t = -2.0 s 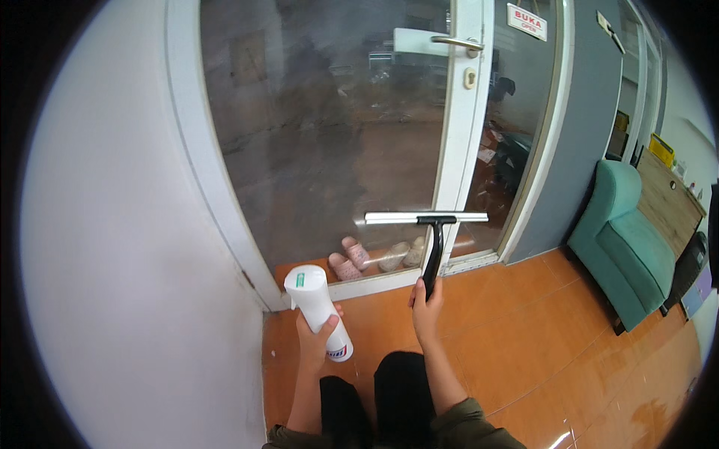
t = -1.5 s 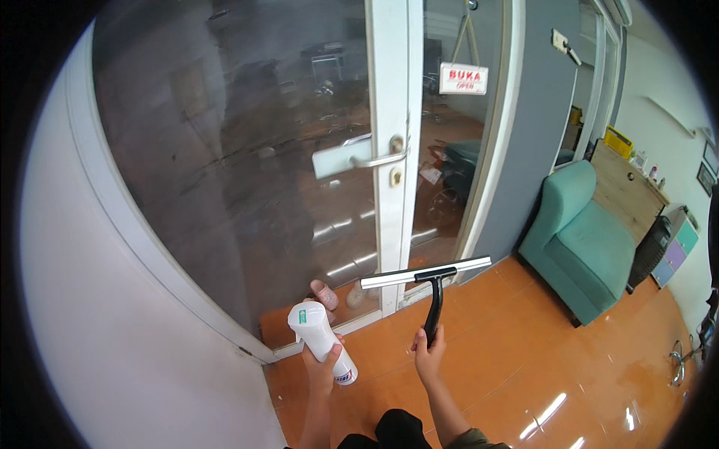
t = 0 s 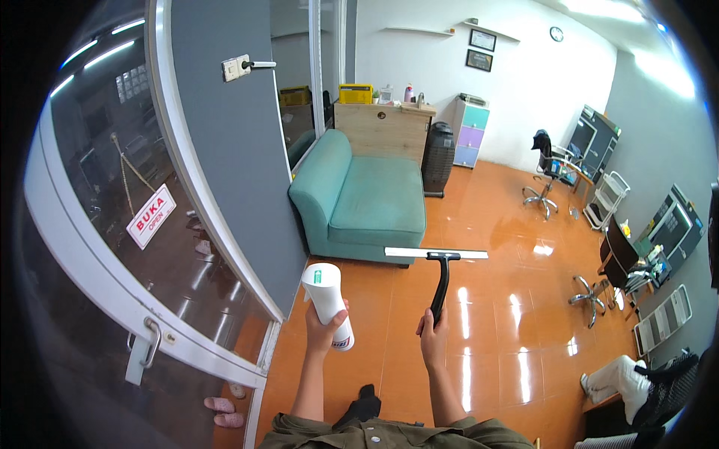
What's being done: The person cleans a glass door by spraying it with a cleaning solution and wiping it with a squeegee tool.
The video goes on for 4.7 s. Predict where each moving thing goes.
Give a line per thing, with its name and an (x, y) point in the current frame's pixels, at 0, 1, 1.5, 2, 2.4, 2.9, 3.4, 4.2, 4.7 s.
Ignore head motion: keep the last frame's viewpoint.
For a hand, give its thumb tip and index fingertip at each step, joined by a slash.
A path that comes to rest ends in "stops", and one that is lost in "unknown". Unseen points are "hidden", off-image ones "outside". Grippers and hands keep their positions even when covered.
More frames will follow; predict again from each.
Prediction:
white spray bottle: (328, 304) (369, 186) (381, 147) (384, 126) (379, 113) (373, 108) (370, 92) (345, 48) (327, 45)
squeegee with black handle: (444, 273) (435, 180) (430, 145) (408, 120) (394, 110) (376, 100) (355, 94) (328, 45) (311, 42)
left hand: (346, 310)/(336, 295) (382, 192)/(375, 182) (392, 151)/(384, 145) (393, 128)/(390, 125) (388, 115)/(384, 110) (381, 110)/(378, 108) (377, 94)/(374, 92) (354, 52)/(345, 53) (337, 52)/(325, 52)
right hand: (429, 307)/(428, 313) (429, 202)/(426, 207) (423, 164)/(424, 166) (408, 135)/(408, 136) (395, 124)/(395, 123) (382, 113)/(380, 112) (371, 99)/(365, 104) (346, 46)/(338, 46) (328, 42)/(321, 40)

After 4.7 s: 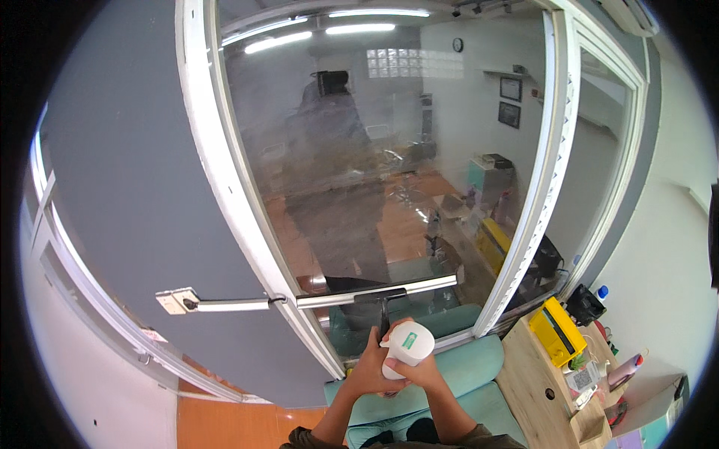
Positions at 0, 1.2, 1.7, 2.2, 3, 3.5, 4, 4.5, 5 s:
white spray bottle: (406, 350) (407, 253) (324, 218) (434, 223) (525, 250) (564, 249) (566, 247) (605, 237) (607, 230)
squeegee with black handle: (383, 310) (305, 378) (264, 384) (294, 356) (336, 356) (366, 353) (385, 347) (408, 335) (413, 332)
left hand: (409, 382)/(407, 349) (349, 401)/(345, 391) (304, 415)/(301, 405) (326, 394)/(326, 384) (367, 392)/(369, 382) (394, 390)/(397, 379) (411, 383)/(417, 371) (430, 372)/(437, 361) (433, 367)/(440, 358)
right hand: (384, 362)/(391, 335) (375, 263)/(392, 216) (287, 221)/(299, 191) (399, 210)/(425, 171) (498, 243)/(518, 215) (546, 235)/(566, 208) (548, 235)/(562, 218) (595, 218)/(610, 202) (599, 212)/(606, 205)

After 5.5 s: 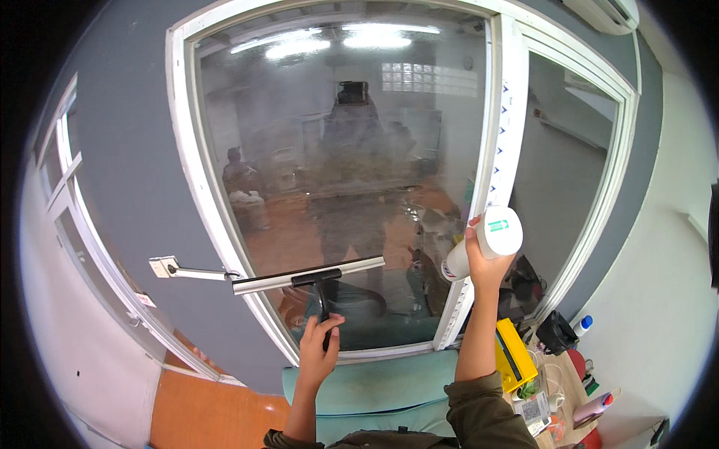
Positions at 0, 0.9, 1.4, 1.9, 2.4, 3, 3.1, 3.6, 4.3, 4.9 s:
white spray bottle: (484, 242) (283, 272) (329, 271) (337, 281) (362, 265) (394, 267) (414, 268) (454, 269) (499, 255) (449, 310)
squeegee with black handle: (320, 294) (213, 334) (228, 314) (234, 313) (246, 303) (295, 268) (303, 267) (339, 264) (361, 258) (377, 276)
left hand: (335, 330)/(339, 320) (240, 363)/(237, 354) (249, 348)/(248, 339) (254, 346)/(254, 339) (262, 335)/(265, 327) (305, 308)/(311, 296) (313, 307)/(319, 295) (346, 304)/(353, 293) (372, 295)/(378, 284) (423, 347)/(413, 307)
right hand: (466, 230)/(478, 219) (263, 269)/(277, 252) (308, 263)/(322, 246) (315, 277)/(328, 257) (346, 252)/(362, 236) (375, 256)/(388, 246) (397, 255)/(410, 243) (440, 253)/(451, 243) (483, 245)/(497, 235) (423, 315)/(433, 294)

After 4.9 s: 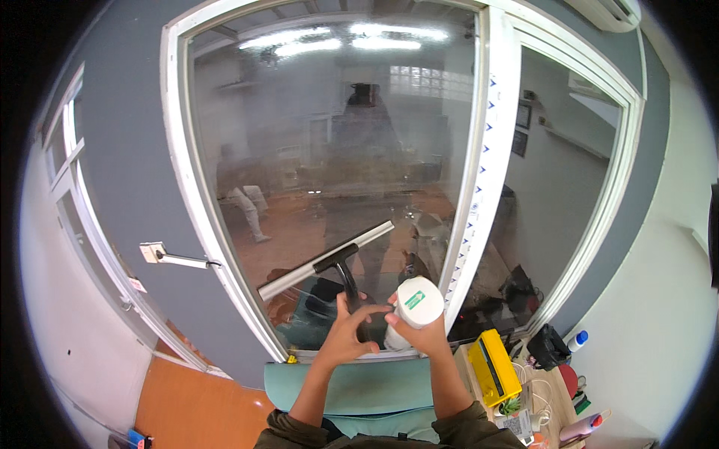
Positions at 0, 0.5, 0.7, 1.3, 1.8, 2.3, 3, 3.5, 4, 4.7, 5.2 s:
white spray bottle: (413, 312) (304, 320) (283, 311) (251, 286) (204, 248) (194, 247) (197, 260) (196, 274) (189, 276) (189, 282) (184, 279)
squeegee with black handle: (343, 272) (271, 284) (265, 271) (230, 245) (226, 80) (224, 51) (255, 177) (262, 201) (247, 154) (245, 162) (253, 194)
left hand: (386, 350)/(379, 307) (319, 357)/(311, 314) (290, 352)/(277, 293) (250, 330)/(240, 272) (210, 277)/(213, 250) (202, 273)/(202, 248) (208, 284)/(207, 264) (205, 298)/(203, 277) (197, 300)/(197, 281) (198, 308)/(198, 288) (194, 304)/(193, 284)
right hand: (385, 315)/(398, 294) (321, 329)/(299, 286) (299, 306)/(284, 292) (240, 307)/(256, 276) (222, 125)/(239, 100) (226, 81)/(228, 55) (253, 214)/(255, 195) (255, 242)/(259, 223) (246, 194)/(248, 174) (241, 209)/(246, 188) (254, 229)/(256, 211)

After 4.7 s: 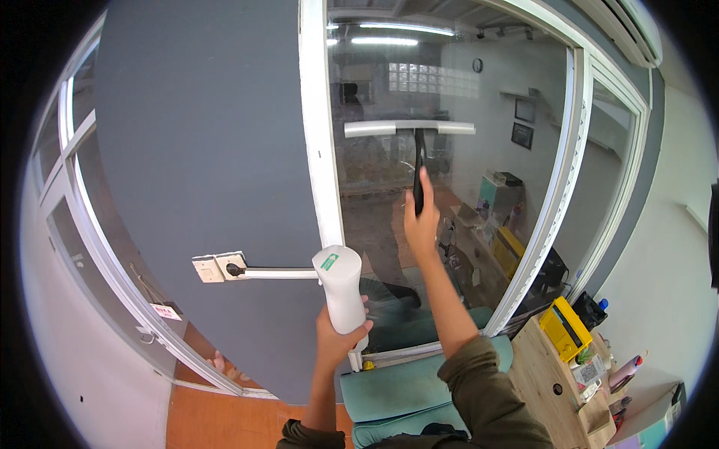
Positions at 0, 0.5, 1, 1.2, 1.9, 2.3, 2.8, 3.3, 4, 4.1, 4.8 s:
white spray bottle: (342, 294) (336, 291) (342, 277) (344, 280) (347, 292) (380, 275) (417, 232) (420, 217) (443, 232) (446, 235) (489, 191)
squeegee with black handle: (419, 145) (400, 182) (404, 73) (396, 75) (410, 248) (484, 145) (499, 58) (484, 51) (468, 247) (471, 253) (555, 108)
left hand: (368, 324)/(356, 300) (364, 320)/(353, 294) (372, 306)/(357, 282) (372, 308)/(357, 283) (375, 321)/(360, 297) (408, 303)/(392, 277) (446, 259)/(428, 236) (450, 243)/(430, 220) (469, 258)/(454, 237) (472, 261)/(457, 238) (511, 214)/(496, 194)
right hand: (408, 197)/(420, 173) (399, 221)/(407, 201) (399, 124)/(409, 97) (394, 123)/(403, 95) (408, 284)/(416, 267) (470, 190)/(483, 169) (489, 94)/(503, 75) (478, 91)/(490, 66) (464, 278)/(471, 262) (470, 282)/(476, 266) (548, 138)/(557, 123)

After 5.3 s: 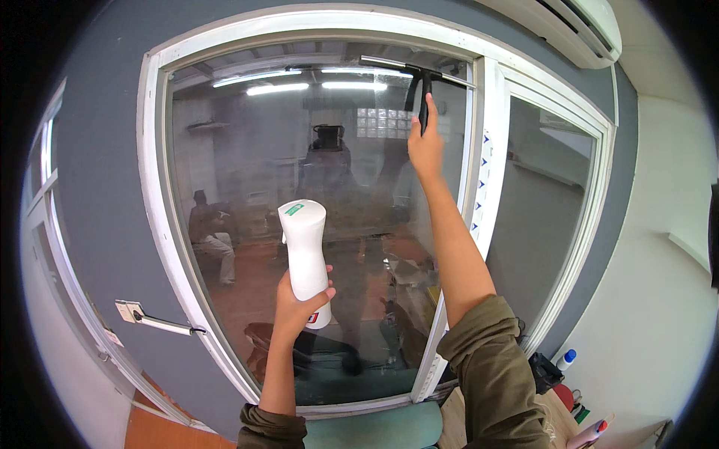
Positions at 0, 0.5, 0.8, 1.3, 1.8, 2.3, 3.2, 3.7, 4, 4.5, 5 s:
white spray bottle: (306, 262) (325, 266) (335, 269) (340, 288) (327, 290) (303, 291) (243, 315) (203, 320) (198, 322) (187, 329) (175, 332)
squeegee with black handle: (427, 86) (426, 126) (416, 220) (407, 318) (436, 150) (424, 114) (371, 188) (317, 143) (326, 248) (309, 257) (211, 120)
left hand: (331, 292)/(321, 267) (349, 294)/(340, 271) (359, 296)/(349, 275) (366, 313)/(354, 292) (355, 316)/(339, 294) (335, 315)/(317, 293) (274, 343)/(260, 318) (229, 347)/(219, 325) (220, 350)/(212, 327) (205, 358)/(200, 335) (191, 357)/(186, 337)
right hand: (416, 121)/(432, 97) (416, 172)/(432, 144) (408, 259)/(421, 239) (408, 345)/(414, 330) (425, 200)/(436, 175) (419, 156)/(429, 130) (358, 240)/(372, 217) (313, 190)/(322, 163) (318, 281)/(327, 264) (295, 298)/(308, 281) (215, 164)/(217, 132)

